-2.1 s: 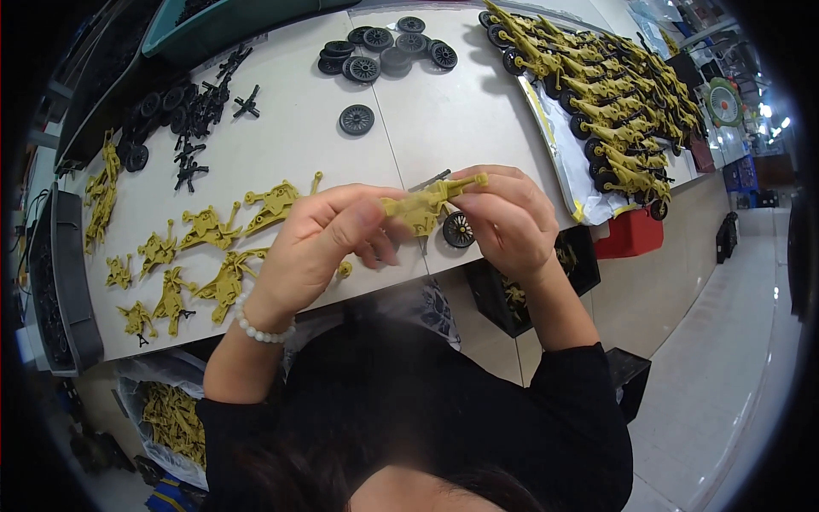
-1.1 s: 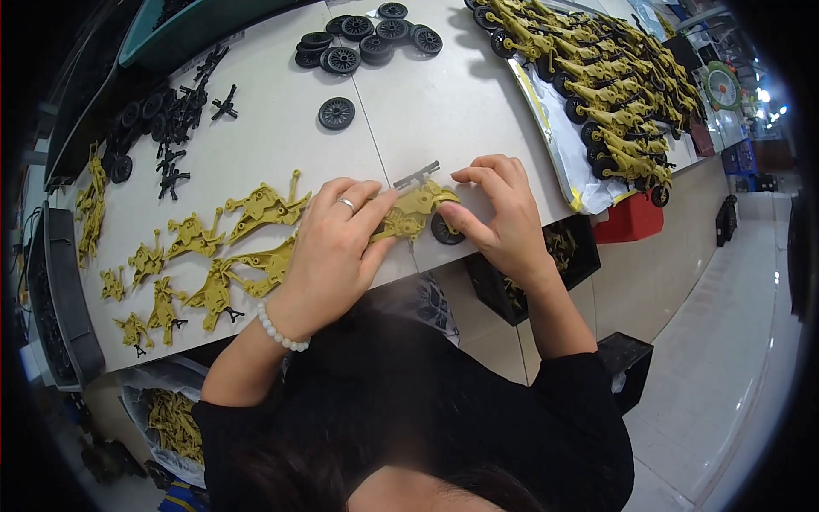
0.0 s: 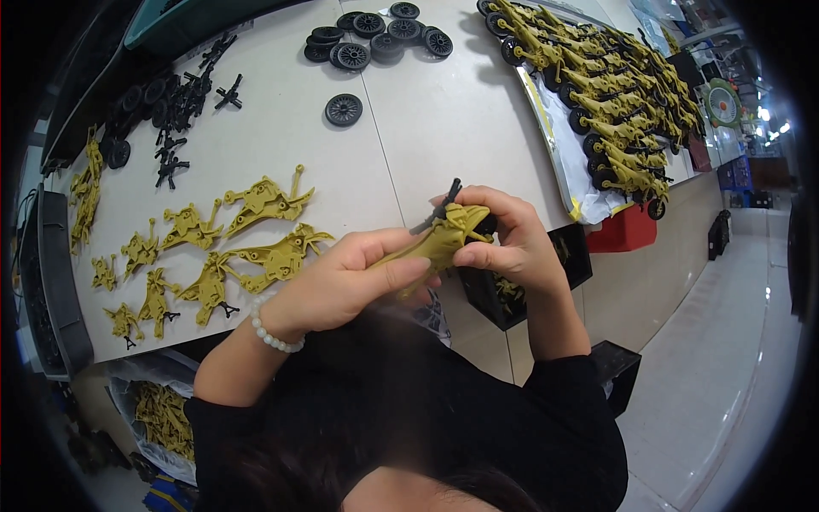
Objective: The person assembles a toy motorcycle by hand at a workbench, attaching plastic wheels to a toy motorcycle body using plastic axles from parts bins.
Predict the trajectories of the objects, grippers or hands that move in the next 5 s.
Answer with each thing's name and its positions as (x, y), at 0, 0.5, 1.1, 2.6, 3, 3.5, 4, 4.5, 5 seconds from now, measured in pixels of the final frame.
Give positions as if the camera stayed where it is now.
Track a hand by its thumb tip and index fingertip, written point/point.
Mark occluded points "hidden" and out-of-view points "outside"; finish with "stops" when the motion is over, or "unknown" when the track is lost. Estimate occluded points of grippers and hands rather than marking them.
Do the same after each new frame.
yellow toy motorcycle: (438, 246) (438, 253) (433, 254) (388, 212) (381, 204) (379, 218) (383, 201) (492, 191) (557, 74)
left hand: (423, 264)/(442, 260) (428, 289)/(423, 245) (421, 283)/(421, 249) (387, 232)/(403, 218) (367, 220)/(383, 202) (379, 240)/(380, 213) (370, 220)/(384, 206) (430, 256)/(411, 183) (382, 275)/(371, 207)
right hand: (442, 264)/(444, 210) (457, 235)/(454, 213) (448, 257)/(443, 227) (429, 244)/(419, 205) (413, 239)/(421, 216) (397, 238)/(405, 217) (425, 241)/(435, 152) (522, 184)/(519, 146) (574, 79)/(577, 74)

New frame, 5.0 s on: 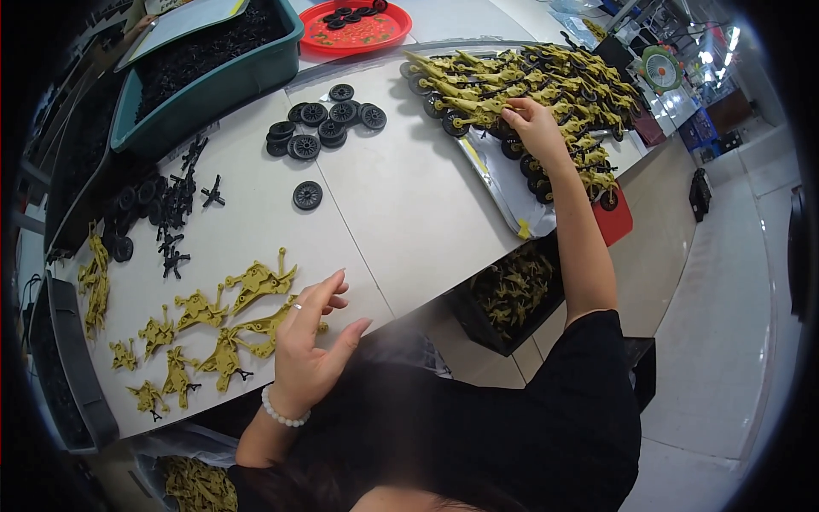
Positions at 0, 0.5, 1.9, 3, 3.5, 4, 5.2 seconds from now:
yellow toy motorcycle: (481, 113) (478, 122) (457, 128) stops
yellow motorcycle body half with kickstand: (265, 333) (265, 333) (265, 333) (265, 333) (265, 333) (265, 333) (329, 298)
black spoked wheel: (307, 196) (307, 196) (320, 193) (351, 310) (350, 307) stops
black spoked wheel: hidden hidden (110, 267) (274, 325) (292, 348) (282, 343) hidden
black toy handlebar: (212, 193) (212, 193) (212, 193) (212, 193) (212, 193) (212, 193) (318, 211)
left hand: (363, 325)/(341, 272) (340, 325)/(317, 278) (240, 292)/(221, 258) (282, 341)/(266, 300) (317, 366)/(303, 335) (315, 361)/(299, 323) (336, 339)/(319, 309)
right hand: (499, 110)/(503, 104) (497, 122)/(501, 116) (339, 199)/(333, 175) (381, 321)/(352, 294) (383, 311)/(361, 290) (267, 215)/(267, 194) (325, 214)/(308, 195)

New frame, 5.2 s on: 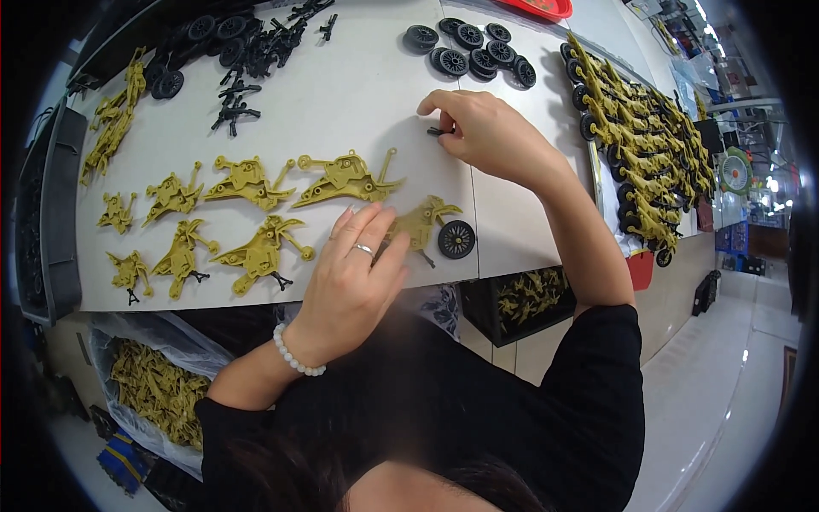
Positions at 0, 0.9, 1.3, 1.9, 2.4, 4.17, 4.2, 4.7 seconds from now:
yellow motorcycle body half with kickstand: (416, 227) (433, 237) (434, 236) (432, 231) (417, 234) (420, 243) (419, 243) (431, 247)
yellow motorcycle body half: (348, 179) (348, 179) (348, 179) (348, 179) (350, 171) (422, 229) (422, 230) (431, 245)
black spoked wheel: (456, 239) (456, 239) (456, 239) (456, 239) (456, 239) (460, 252) (462, 251) (489, 234)
black toy handlebar: (439, 131) (437, 205) (435, 207) (439, 199) hidden (439, 197) (440, 198) (461, 208)
left hand: (401, 274)/(402, 235) (404, 271)/(415, 245) (404, 271)/(414, 243) (410, 269)/(416, 240) (384, 270)/(384, 239) (394, 257)/(404, 219) (395, 258)/(405, 218) (416, 267)/(410, 232)
right hand: (440, 136)/(428, 108) (454, 206)/(457, 200) (451, 205)/(461, 194) (476, 160)/(472, 151) (383, 172)/(369, 154) (440, 232)/(458, 207) (439, 231)/(456, 207) (457, 239)/(463, 204)

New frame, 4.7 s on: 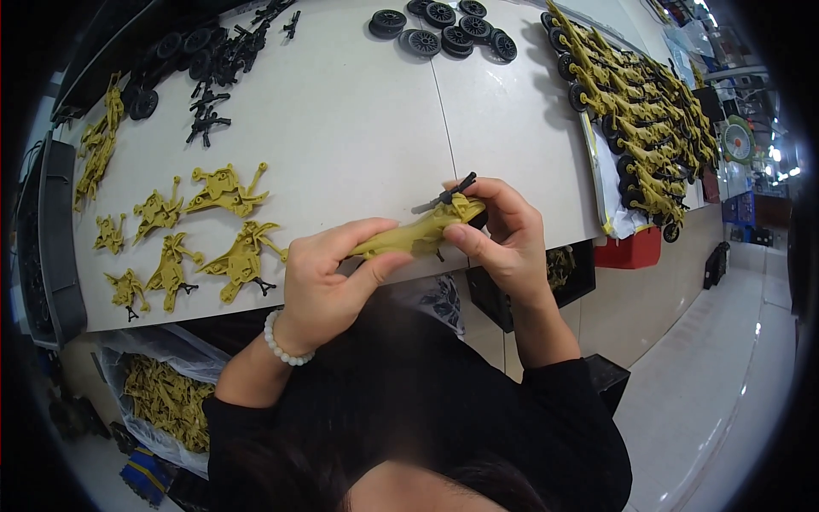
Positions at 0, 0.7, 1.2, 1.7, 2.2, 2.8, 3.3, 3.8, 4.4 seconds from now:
yellow motorcycle body half with kickstand: (416, 239) (406, 251) (382, 209) (379, 217) (376, 196) (376, 209) (369, 190) (444, 238) (606, 133)
yellow motorcycle body half: (416, 237) (403, 250) (381, 209) (378, 217) (375, 196) (375, 209) (367, 190) (440, 240) (607, 134)
black spoked wheel: (475, 221) (473, 226) (442, 171) (445, 184) (420, 148) (416, 170) (405, 143) (504, 232) hidden
black spoked wheel: hidden hidden (383, 263) (388, 258) (394, 253) (394, 239) (394, 227) (500, 168) (571, 131)
black toy handlebar: (445, 195) (411, 220) (349, 162) (332, 195) (327, 160) (307, 188) (308, 172) (444, 218) hidden
left hand: (401, 261)/(392, 225) (409, 265)/(400, 248) (376, 222)/(390, 202) (384, 239)/(381, 202) (357, 209)/(380, 189) (374, 234)/(374, 190) (373, 216)/(375, 185) (435, 251)/(426, 237) (489, 247)/(475, 143)
right hand: (442, 229)/(447, 191) (420, 239)/(417, 208) (430, 229)/(431, 206) (411, 237)/(410, 203) (415, 220)/(425, 194) (399, 229)/(413, 200) (412, 214)/(415, 189) (473, 246)/(480, 170) (625, 135)/(617, 117)

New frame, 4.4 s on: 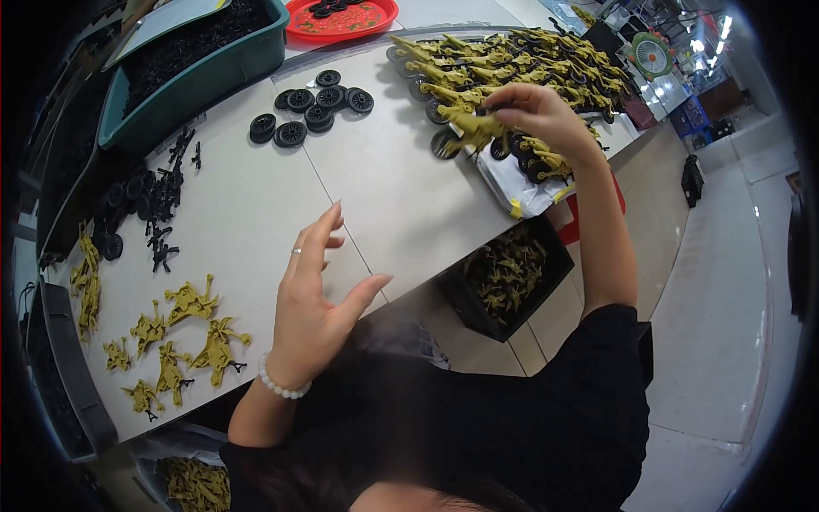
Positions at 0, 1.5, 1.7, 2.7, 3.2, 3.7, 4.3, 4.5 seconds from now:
yellow motorcycle body half with kickstand: (216, 351) (276, 309) (297, 299) (308, 304) stops
yellow motorcycle body half: (191, 302) (187, 304) (221, 278) (250, 244) stops
black toy handlebar: (197, 155) (197, 155) (197, 155) (319, 219) (329, 244) (311, 235) (284, 275) (281, 278)
left hand: (383, 281)/(336, 205) (272, 348)/(264, 321) (290, 334)/(284, 309) (301, 333)/(282, 297) (304, 330)/(286, 293) stops
right hand: (496, 119)/(484, 107) (219, 292)/(200, 287) (248, 259)/(234, 257) (351, 218)/(340, 214) (349, 237)/(341, 218) (351, 228)/(340, 219) (322, 261)/(322, 256) (321, 262)/(322, 255)

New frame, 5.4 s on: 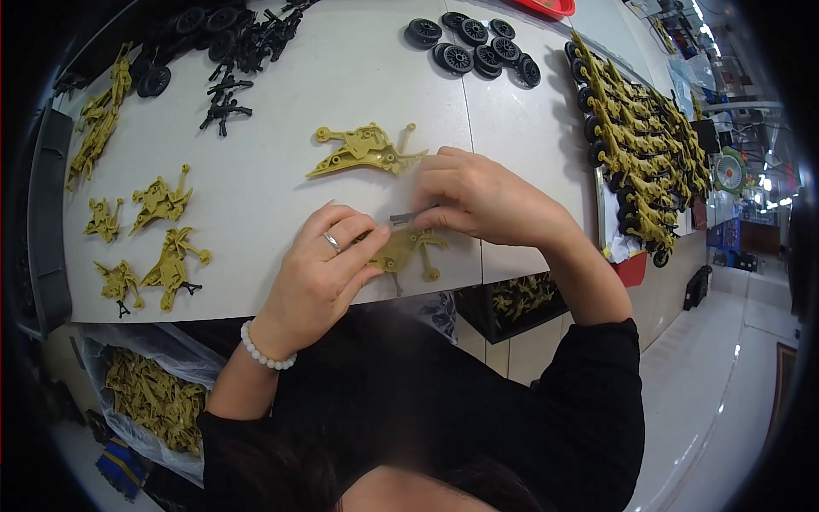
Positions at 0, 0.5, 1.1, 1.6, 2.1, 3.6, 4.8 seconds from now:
yellow motorcycle body half: (365, 150) (365, 150) (365, 150) (365, 150) (365, 150) (403, 238) (408, 234)
black toy handlebar: (407, 219) (406, 216) (406, 216) (406, 216) (406, 216) (406, 216) (433, 205)
black spoked wheel: hidden hidden (462, 112) (438, 266) stops
black spoked wheel: (154, 81) (154, 81) (164, 74) (308, 241) (346, 253) hidden hidden
left hand: (371, 273)/(382, 232) (369, 270)/(377, 227) (171, 76)/(151, 65) (310, 256)/(301, 207) (353, 274)/(345, 233) (368, 272)/(377, 227) (383, 263)/(394, 220)
right hand: (421, 229)/(425, 210) (420, 203)/(418, 182) (457, 146)/(456, 91) (443, 293)/(425, 249) (445, 288)/(429, 247) (446, 236)/(440, 238) (427, 242)/(449, 215)

